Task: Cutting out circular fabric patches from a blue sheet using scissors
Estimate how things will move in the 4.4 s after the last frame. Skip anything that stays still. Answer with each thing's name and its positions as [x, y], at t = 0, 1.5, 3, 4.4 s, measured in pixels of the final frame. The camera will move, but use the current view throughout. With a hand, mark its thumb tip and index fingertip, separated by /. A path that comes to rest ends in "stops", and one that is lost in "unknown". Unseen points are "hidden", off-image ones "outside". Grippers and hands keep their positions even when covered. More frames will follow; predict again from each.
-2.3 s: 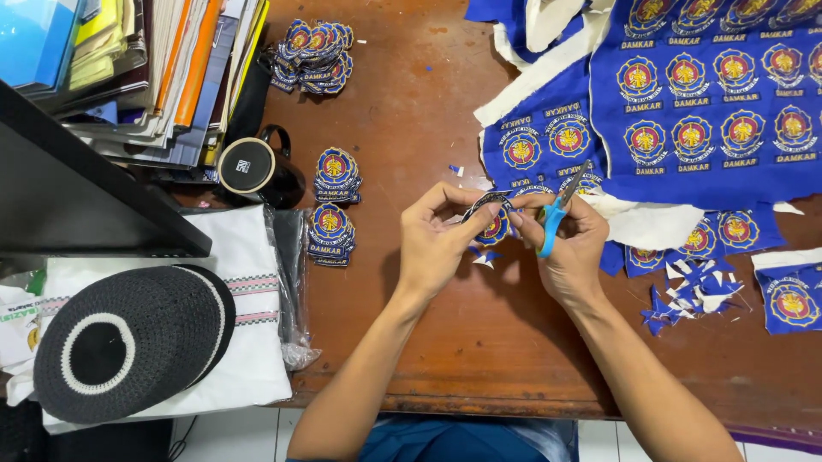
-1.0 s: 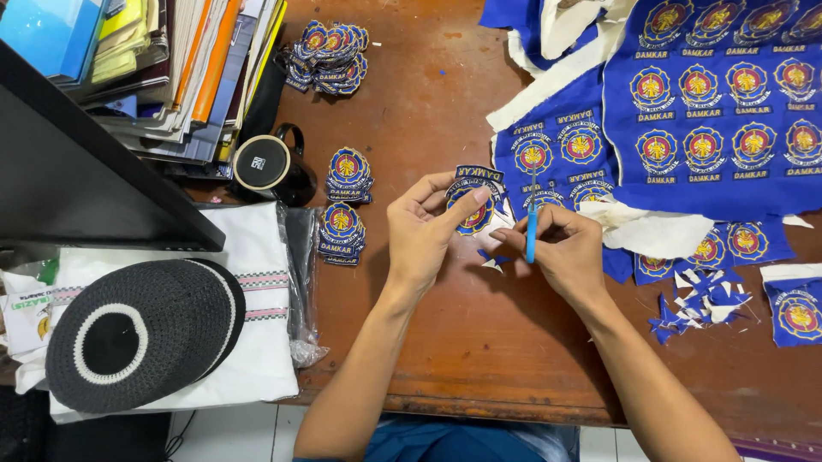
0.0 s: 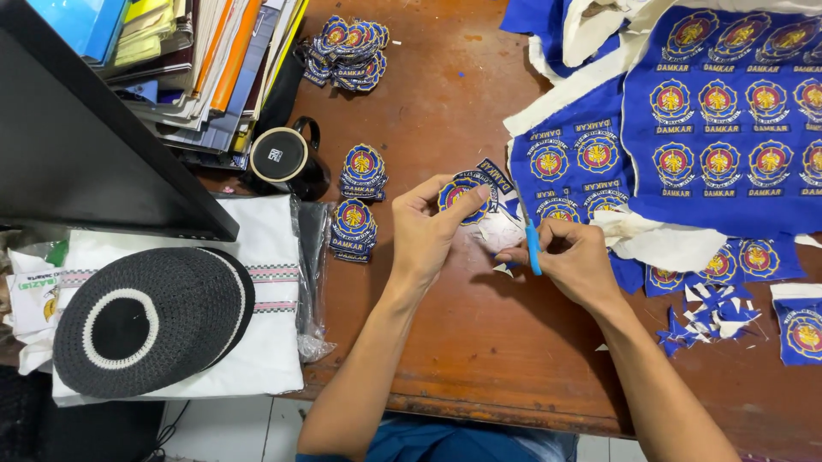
blue-handled scissors: [530, 236] [526, 234] [515, 240] [514, 242]
embroidered DAMKAR patch: [471, 193] [506, 212] [478, 204] [471, 203]
left hand: [489, 191]/[477, 182] [532, 221]/[527, 220] [499, 198]/[488, 190] [493, 200]/[483, 195]
right hand: [501, 256]/[531, 260] [522, 247]/[535, 237] [501, 266]/[517, 272] [495, 273]/[519, 276]

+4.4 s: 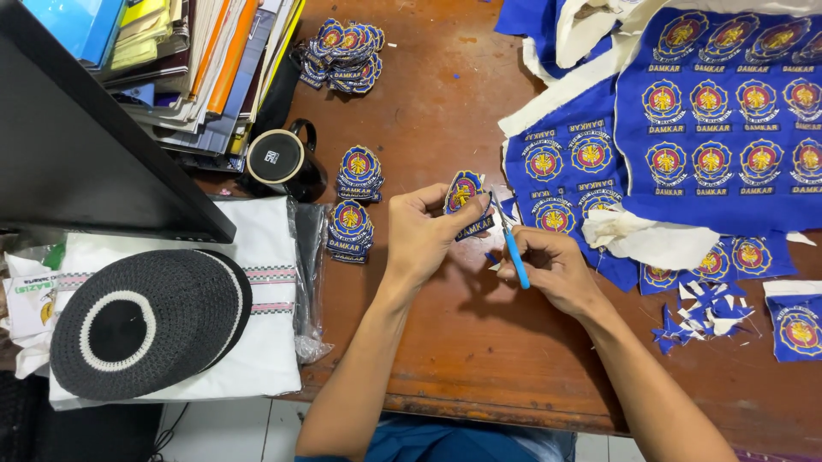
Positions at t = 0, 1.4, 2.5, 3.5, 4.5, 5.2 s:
blue-handled scissors: [510, 241] [516, 239] [511, 231] [513, 238] [523, 255] [532, 256]
embroidered DAMKAR patch: [467, 203] [467, 185] [467, 192] [469, 197] [467, 185] [484, 186]
left hand: [489, 200]/[480, 195] [485, 198]/[478, 183] [478, 204]/[475, 180] [476, 214]/[471, 187] [468, 204]/[459, 161] [468, 192]/[470, 155]
right hand: [492, 272]/[516, 275] [505, 270]/[528, 273] [514, 253]/[542, 255] [514, 257]/[542, 259] [516, 284]/[544, 287] [532, 291]/[552, 289]

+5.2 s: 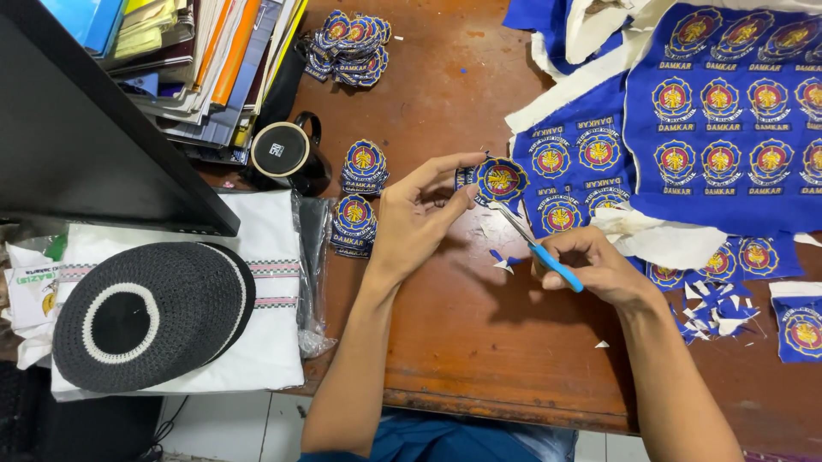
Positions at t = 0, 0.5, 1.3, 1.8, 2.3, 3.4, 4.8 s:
blue-handled scissors: [539, 252] [586, 206] [582, 193] [580, 193] [580, 194] [614, 178] [563, 206]
embroidered DAMKAR patch: [495, 180] [514, 198] [539, 197] [535, 193] [537, 200] [560, 192] [526, 217]
left hand: [478, 186]/[481, 148] [498, 204]/[504, 179] [549, 219]/[550, 209] [542, 213]/[545, 210] [531, 211]/[533, 206] [506, 234]/[493, 245] [536, 208]/[538, 205]
right hand: [539, 287]/[559, 285] [556, 231]/[563, 234] [554, 204]/[575, 225] [555, 208]/[575, 227] [559, 208]/[577, 227] [583, 197]/[601, 216] [545, 226]/[565, 240]

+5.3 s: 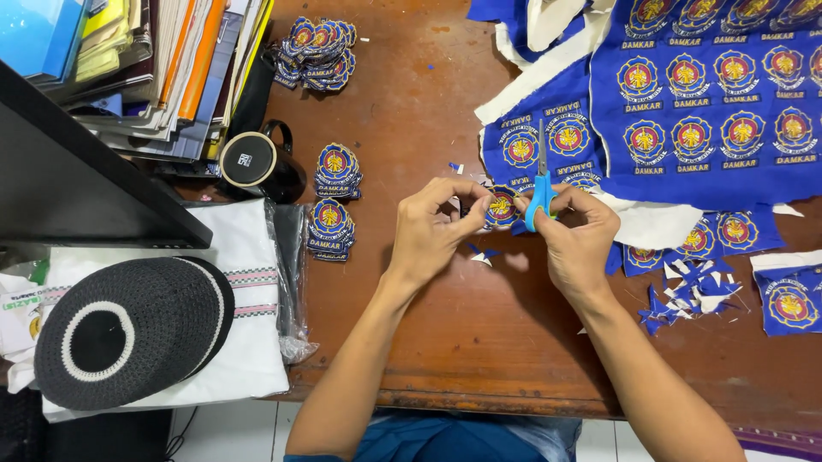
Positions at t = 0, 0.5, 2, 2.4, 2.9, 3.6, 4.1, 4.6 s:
blue-handled scissors: [541, 186] [536, 187] [535, 187] [513, 222] [506, 222] stops
embroidered DAMKAR patch: [497, 209] [492, 213] [498, 226] [479, 200] [476, 196] stops
left hand: [489, 203]/[485, 199] [496, 201]/[497, 192] [490, 215]/[489, 207] [467, 188]/[465, 180] [462, 184]/[460, 177] [462, 186]/[459, 177] [461, 183]/[460, 175] [463, 186]/[464, 180]
right hand: [519, 204]/[542, 220] [512, 205]/[534, 222] [514, 207]/[535, 224] [512, 241]/[525, 270] stops

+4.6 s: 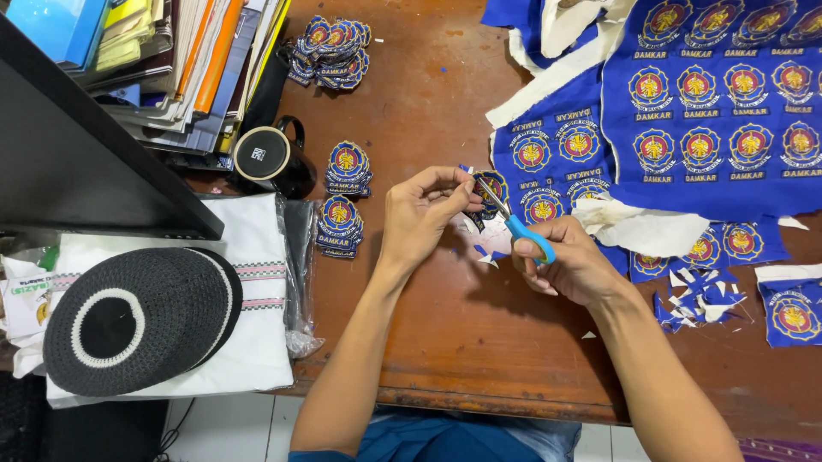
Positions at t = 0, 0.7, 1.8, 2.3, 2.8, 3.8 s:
blue-handled scissors: [515, 225] [527, 221] [538, 195] [511, 225] stops
embroidered DAMKAR patch: [485, 196] [483, 195] [508, 218] [491, 189] [490, 187] [488, 182]
left hand: [475, 187]/[475, 182] [469, 182]/[469, 179] [497, 225]/[496, 190] [478, 189]/[469, 165] [476, 190]/[467, 167] [472, 186]/[467, 168]
right hand: [517, 245]/[529, 273] [523, 244]/[531, 264] [521, 215]/[545, 226] [512, 246]/[516, 273] [516, 242]/[516, 275] [517, 231]/[508, 273]

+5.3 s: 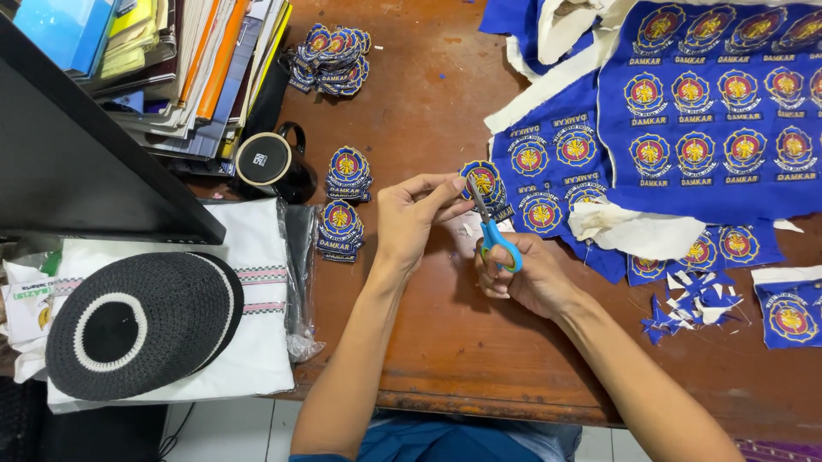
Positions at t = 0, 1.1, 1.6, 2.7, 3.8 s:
right hand: [489, 246]/[489, 272] [498, 243]/[493, 276] [501, 239]/[498, 275] [496, 246]/[494, 277] [514, 245]/[492, 280]

